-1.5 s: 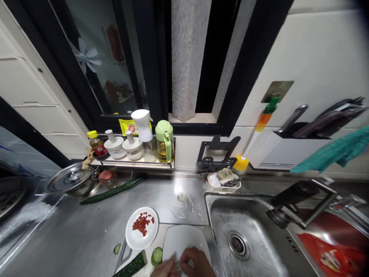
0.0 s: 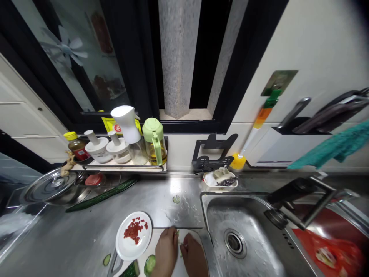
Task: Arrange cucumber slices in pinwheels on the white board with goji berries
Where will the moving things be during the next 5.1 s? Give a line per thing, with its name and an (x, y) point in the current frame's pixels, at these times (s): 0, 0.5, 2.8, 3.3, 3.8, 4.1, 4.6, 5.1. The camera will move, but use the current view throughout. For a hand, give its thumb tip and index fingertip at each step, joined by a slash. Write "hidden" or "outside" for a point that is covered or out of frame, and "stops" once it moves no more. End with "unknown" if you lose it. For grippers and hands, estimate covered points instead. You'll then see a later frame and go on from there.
thin cucumber slice: hidden hidden (153, 262) (153, 262) (153, 262) (155, 267) (163, 272) (177, 270)
left hand: (173, 233)/(177, 233) (173, 242)/(180, 235) (145, 263)/(149, 255) (146, 263)/(150, 264) (149, 265)/(149, 271) (153, 268)/(153, 268) (158, 256)/(160, 263) (175, 266)/(178, 263)
right hand: (185, 244)/(183, 244) (186, 255)/(181, 250) unknown

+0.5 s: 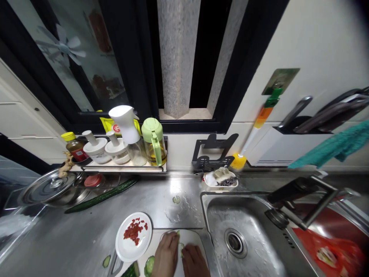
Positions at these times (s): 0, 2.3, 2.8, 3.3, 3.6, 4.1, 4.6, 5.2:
thin cucumber slice: hidden (153, 263) (153, 263) (153, 263) (155, 269) (163, 273) (177, 272) (181, 248)
left hand: (173, 243)/(180, 236) (145, 264)/(149, 256) (146, 264)/(150, 265) (150, 267)/(149, 272) (153, 270)/(153, 270) (158, 258)/(160, 264) (175, 267)/(179, 264) (176, 250)/(174, 252)

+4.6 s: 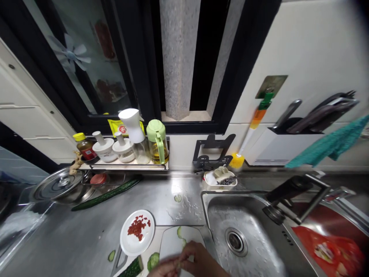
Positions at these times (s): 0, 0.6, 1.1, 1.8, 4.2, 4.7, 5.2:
thin cucumber slice: (179, 264) (183, 243) (182, 239) (182, 237) stops
thin cucumber slice: hidden hidden hidden hidden (155, 264) (169, 271) (185, 274)
left hand: (178, 259)/(181, 258) (178, 244)/(176, 247) (175, 242)/(177, 242) (174, 241)/(176, 237) (148, 264)/(153, 264) (168, 261)/(167, 268) unknown
right hand: (182, 263)/(181, 265) (190, 238)/(187, 242) (188, 231)/(186, 234) (188, 230)/(185, 232) unknown

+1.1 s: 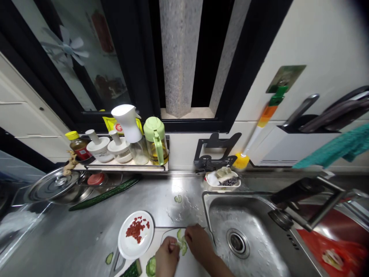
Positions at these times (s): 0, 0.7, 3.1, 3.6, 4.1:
thin cucumber slice: hidden hidden (154, 268) outside outside
left hand: (174, 246)/(177, 245) (173, 245)/(176, 240) (146, 268)/(151, 268) (167, 268)/(166, 274) unknown

